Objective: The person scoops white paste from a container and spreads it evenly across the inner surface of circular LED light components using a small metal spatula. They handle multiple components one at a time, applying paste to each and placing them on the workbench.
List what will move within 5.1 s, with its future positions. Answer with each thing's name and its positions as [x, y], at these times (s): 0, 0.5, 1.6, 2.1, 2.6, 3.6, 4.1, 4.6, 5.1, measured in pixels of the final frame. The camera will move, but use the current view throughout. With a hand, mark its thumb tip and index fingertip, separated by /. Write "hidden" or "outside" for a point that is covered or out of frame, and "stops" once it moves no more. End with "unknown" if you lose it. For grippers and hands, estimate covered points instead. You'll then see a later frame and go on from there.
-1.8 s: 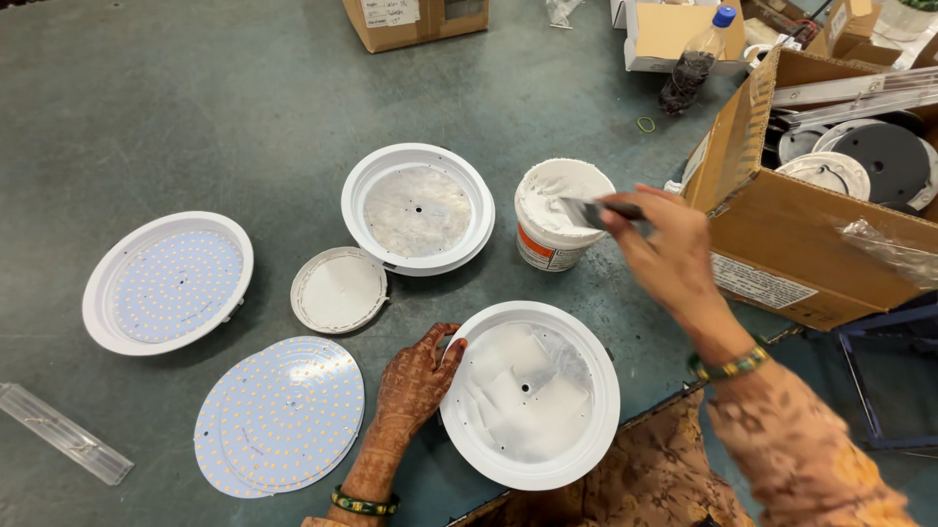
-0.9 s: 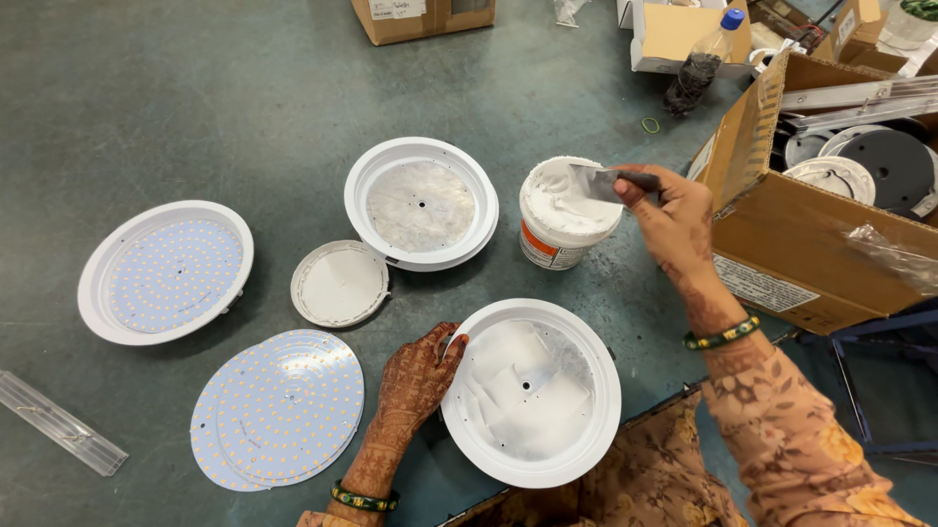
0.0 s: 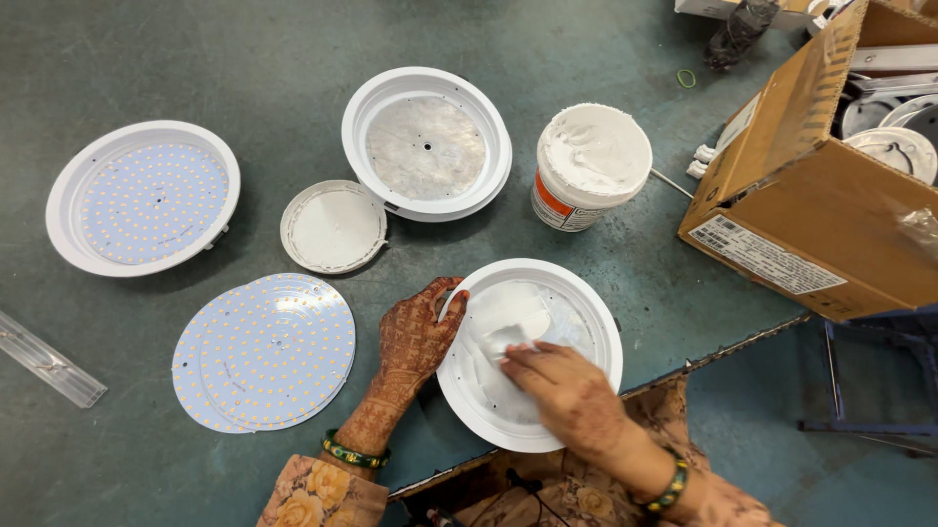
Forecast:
small metal spatula: [507, 344] [537, 304] [590, 356] [552, 320] [566, 319] [555, 310] [587, 341] [544, 321] [572, 359]
right hand: [525, 379]/[503, 360] [577, 333]/[540, 313] [618, 394]/[588, 365] [583, 359]/[556, 331] [602, 358]/[573, 329] [594, 341]/[562, 319] [617, 376]/[583, 350] [589, 353]/[547, 330] [604, 393]/[571, 365]

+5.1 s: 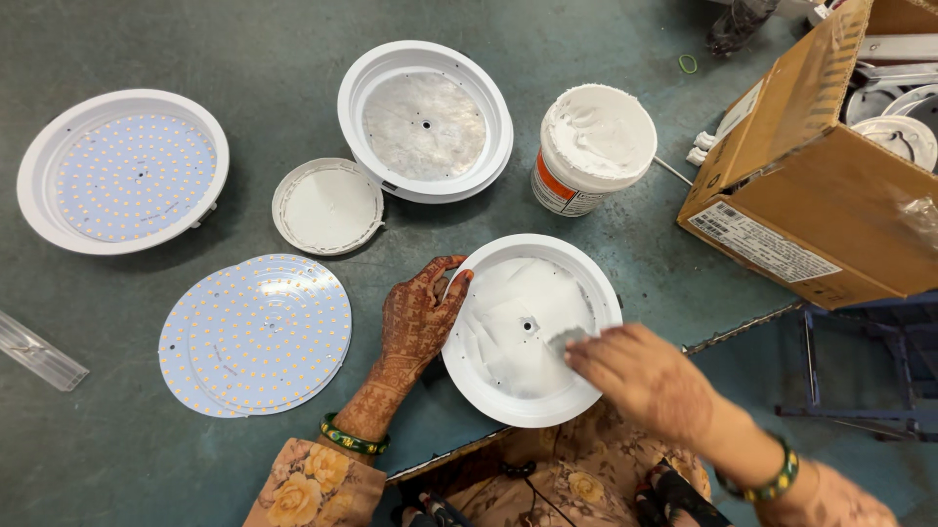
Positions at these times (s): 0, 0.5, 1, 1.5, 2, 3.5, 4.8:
small metal spatula: [569, 343] [605, 305] [619, 280] [626, 270] [689, 216] [599, 159] [587, 136]
round LED board with metal back: [274, 331] [274, 331] [291, 352] [237, 254] [413, 211] [395, 219] [446, 200]
left hand: [468, 276]/[461, 265] [409, 306]/[369, 266] [340, 381]/[328, 360] [133, 299]/[156, 271] [326, 222]/[361, 198] [325, 224]/[367, 205] [374, 196]/[432, 171]
right hand: [600, 376]/[568, 348] [624, 317]/[618, 298] [643, 283]/[634, 275] [636, 254]/[623, 240] [713, 223]/[706, 209] [609, 161]/[595, 144] [608, 166]/[601, 134]

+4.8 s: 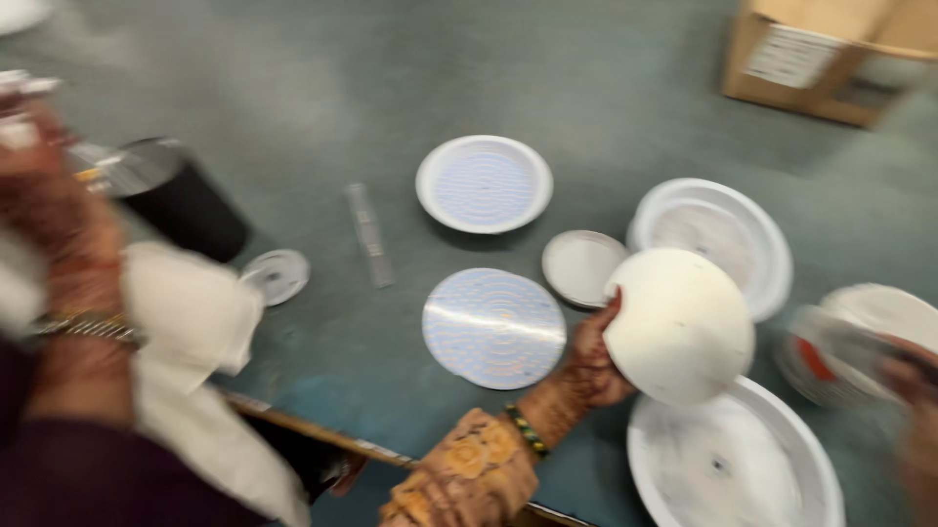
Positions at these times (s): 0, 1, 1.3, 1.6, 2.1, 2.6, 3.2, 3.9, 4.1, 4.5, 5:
small metal spatula: [857, 348] [707, 322] [692, 288] [639, 318] [718, 297] [711, 292] [672, 297] [635, 298] [634, 308] [629, 326] [618, 360]
round LED board with metal back: [679, 325] [650, 331] [649, 332] [641, 325] [653, 332] [655, 327] [644, 322] [640, 328] stops
left hand: [613, 288]/[669, 296] [588, 291]/[649, 300] [596, 314]/[643, 307] [591, 314]/[640, 322] [604, 315]/[645, 302] [625, 324]/[644, 286] [632, 327]/[635, 283] [599, 321]/[649, 318] [592, 310]/[650, 317] [581, 299]/[646, 314] [574, 283]/[634, 294]
right hand: [870, 390]/[877, 356] [726, 362]/[724, 335] [715, 325]/[710, 291] [660, 358]/[659, 328] [723, 297]/[726, 275] [711, 286]/[717, 266] [663, 303]/[669, 277] [646, 342]/[641, 310] [647, 352]/[639, 322] [642, 371]/[635, 341] [636, 403]/[621, 380]

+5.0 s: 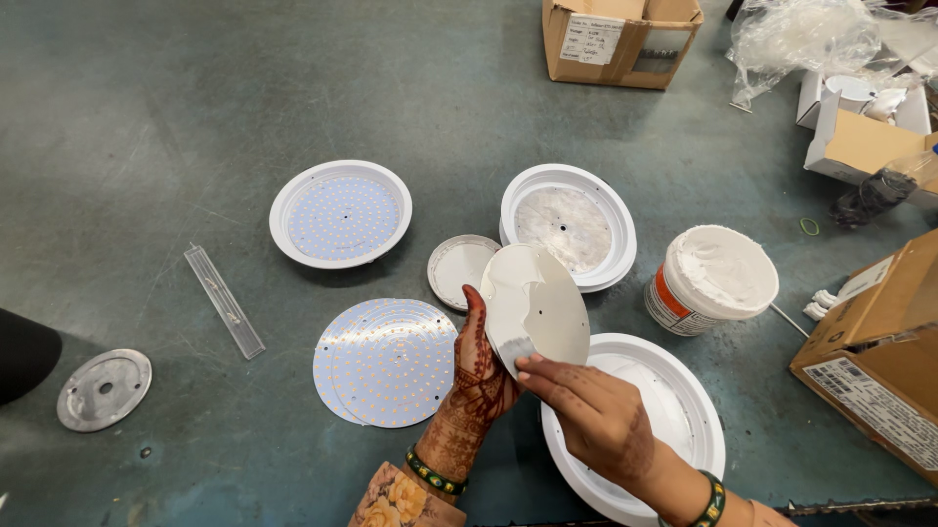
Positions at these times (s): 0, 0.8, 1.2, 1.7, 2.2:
small metal spatula: [519, 353] [542, 311] [555, 377] [595, 293] [605, 332]
round LED board with metal back: [535, 313] [551, 328] [549, 326] [561, 336] [556, 334]
left hand: [463, 288]/[522, 281] [482, 297]/[547, 293] [475, 291]/[543, 287] [488, 299]/[548, 293] [485, 298]/[544, 290]
right hand: [546, 388]/[526, 373] [571, 336]/[557, 313] [583, 408]/[569, 393] [627, 322]/[607, 309] [631, 359]/[615, 345]

